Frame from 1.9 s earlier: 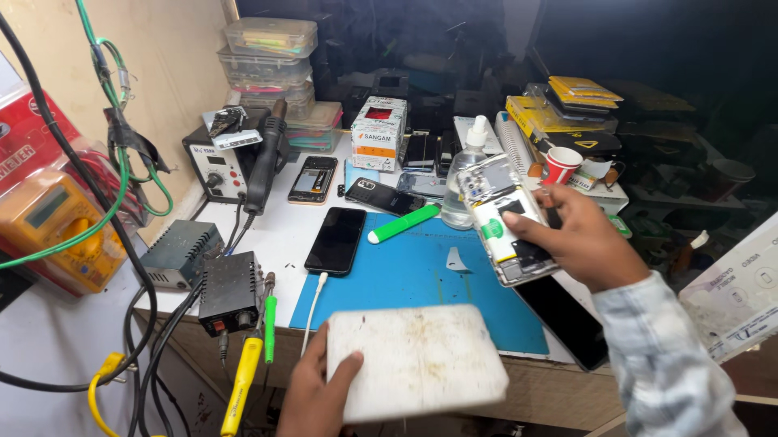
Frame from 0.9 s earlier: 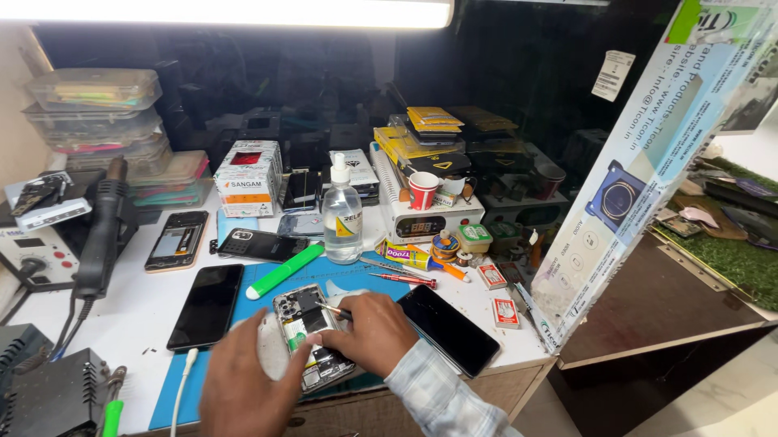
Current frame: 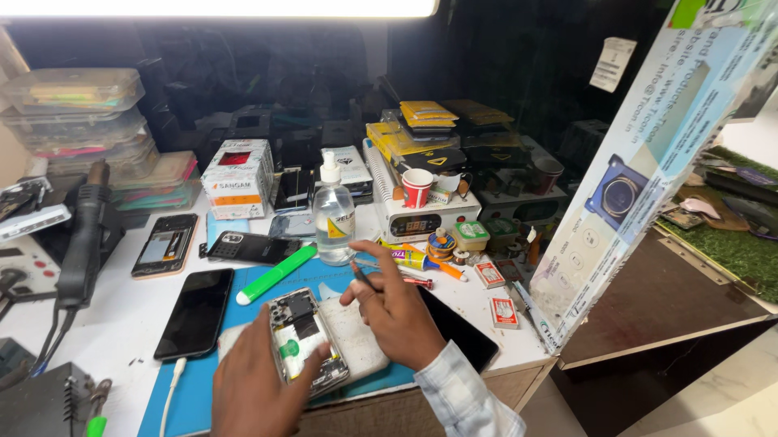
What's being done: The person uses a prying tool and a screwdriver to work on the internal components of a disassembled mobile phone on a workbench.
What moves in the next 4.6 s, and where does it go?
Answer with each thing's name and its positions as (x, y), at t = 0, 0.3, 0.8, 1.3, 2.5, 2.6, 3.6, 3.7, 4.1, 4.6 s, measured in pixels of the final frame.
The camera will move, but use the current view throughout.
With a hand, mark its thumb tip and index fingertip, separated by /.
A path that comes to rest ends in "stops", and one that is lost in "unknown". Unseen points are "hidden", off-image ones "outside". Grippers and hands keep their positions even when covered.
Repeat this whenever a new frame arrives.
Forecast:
opened phone with exposed internals: (305, 342) (306, 351) (316, 348) stops
copper-handled prying tool: (363, 279) (371, 281) (365, 328) (360, 326) stops
left hand: (335, 356)/(270, 304) (286, 291)/(261, 293) (311, 285)/(282, 292) (310, 281)/(290, 289) (306, 283)/(295, 295) stops
right hand: (360, 290)/(354, 252) (379, 295)/(359, 261) (341, 320)/(340, 307) (340, 318)/(340, 314) (335, 315)/(335, 307) (339, 317)/(339, 311) stops

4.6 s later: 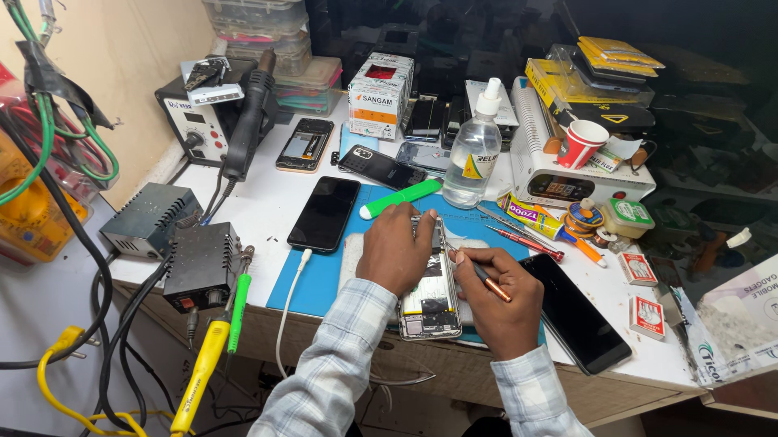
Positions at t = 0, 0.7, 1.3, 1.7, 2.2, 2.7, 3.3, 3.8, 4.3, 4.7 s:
copper-handled prying tool: (481, 274) (493, 275) (455, 258) (465, 257) (478, 256) (502, 234) (494, 267) (480, 277) stops
right hand: (461, 258)/(457, 254) (472, 254)/(470, 238) (446, 247)/(450, 240) (445, 254)/(453, 248) (457, 258)/(456, 246) (480, 232)/(485, 223) (471, 251)/(469, 247) (464, 266)/(467, 258) stops

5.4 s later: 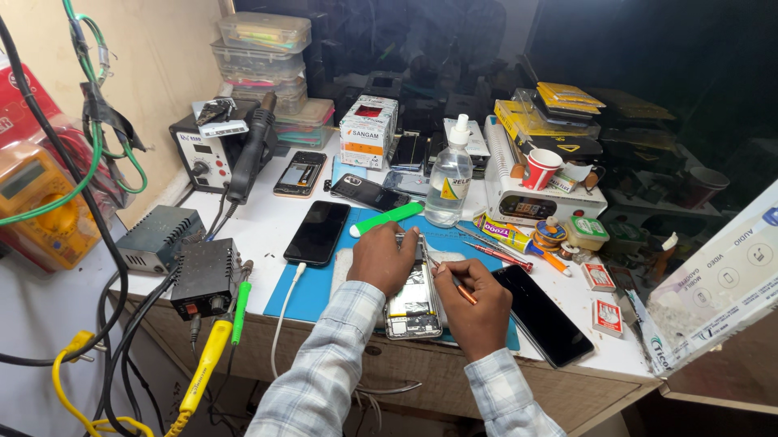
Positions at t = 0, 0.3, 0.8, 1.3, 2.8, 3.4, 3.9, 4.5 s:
copper-handled prying tool: (453, 282) (451, 277) (453, 277) (451, 254) (446, 247) (466, 243) (572, 318) (510, 293)
right hand: (441, 267)/(443, 269) (440, 266)/(443, 266) (438, 264)/(442, 263) (434, 246)/(435, 236) (429, 252)/(431, 243) (447, 244)/(450, 233) (492, 300)/(506, 291) outside

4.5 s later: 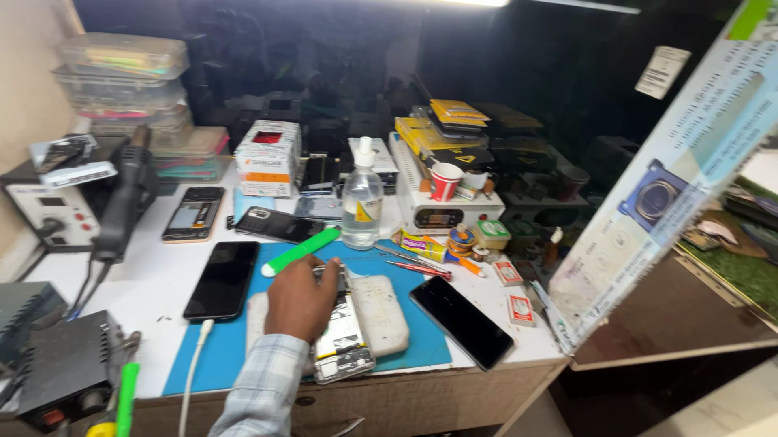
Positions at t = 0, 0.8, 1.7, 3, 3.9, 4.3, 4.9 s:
copper-handled prying tool: (438, 318) (374, 301) (375, 297) (372, 299) (375, 298) (374, 297) (380, 294)
right hand: (706, 394)/(717, 394) (352, 299)/(355, 286) (360, 290)/(366, 286) (359, 295)/(358, 284) (361, 291)/(361, 282) stops

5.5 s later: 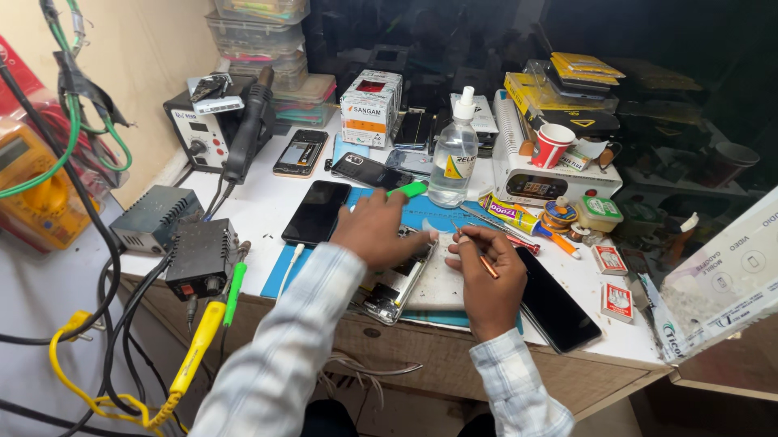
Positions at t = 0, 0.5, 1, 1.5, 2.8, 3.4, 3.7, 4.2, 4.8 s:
opened phone with exposed internals: (395, 276) (405, 274) (405, 274) (402, 276) (399, 255) (405, 260) stops
copper-handled prying tool: (479, 256) (453, 280) (452, 281) (450, 280) (448, 258) (454, 268) (452, 272) (453, 268) (449, 265)
left hand: (430, 236)/(402, 203) (425, 274)/(408, 221) (424, 271)/(409, 221) (422, 274)/(407, 224) (415, 254)/(402, 210) (426, 263)/(409, 219) stops
right hand: (464, 237)/(464, 229) (440, 263)/(447, 257) (438, 263)/(446, 259) (436, 262)/(445, 261) (441, 244)/(445, 242) (441, 256)/(449, 252) (435, 259)/(442, 257) (439, 257)/(445, 255) (435, 253)/(442, 250)

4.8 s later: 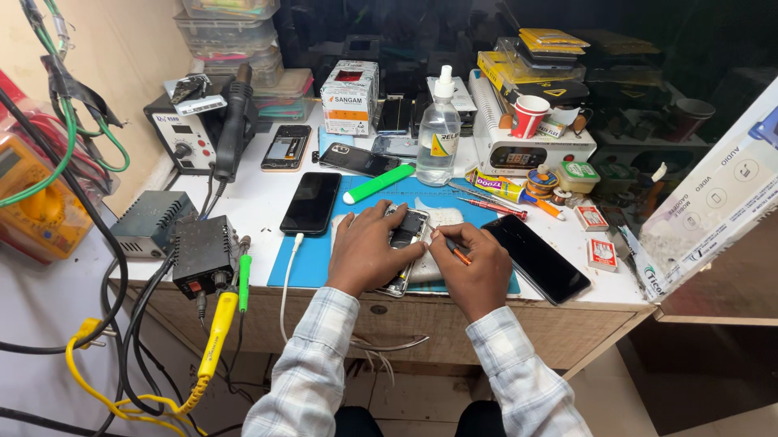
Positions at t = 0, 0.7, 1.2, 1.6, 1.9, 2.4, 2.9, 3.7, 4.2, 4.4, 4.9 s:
left hand: (423, 249)/(403, 204) (422, 249)/(401, 205) (421, 248)/(402, 206) (421, 250)/(402, 208) (420, 248)/(401, 205) (421, 249)/(401, 206) (422, 249)/(401, 206) (402, 226)/(399, 206) (367, 194)/(376, 193) (357, 190)/(373, 190) (349, 185)/(370, 187)

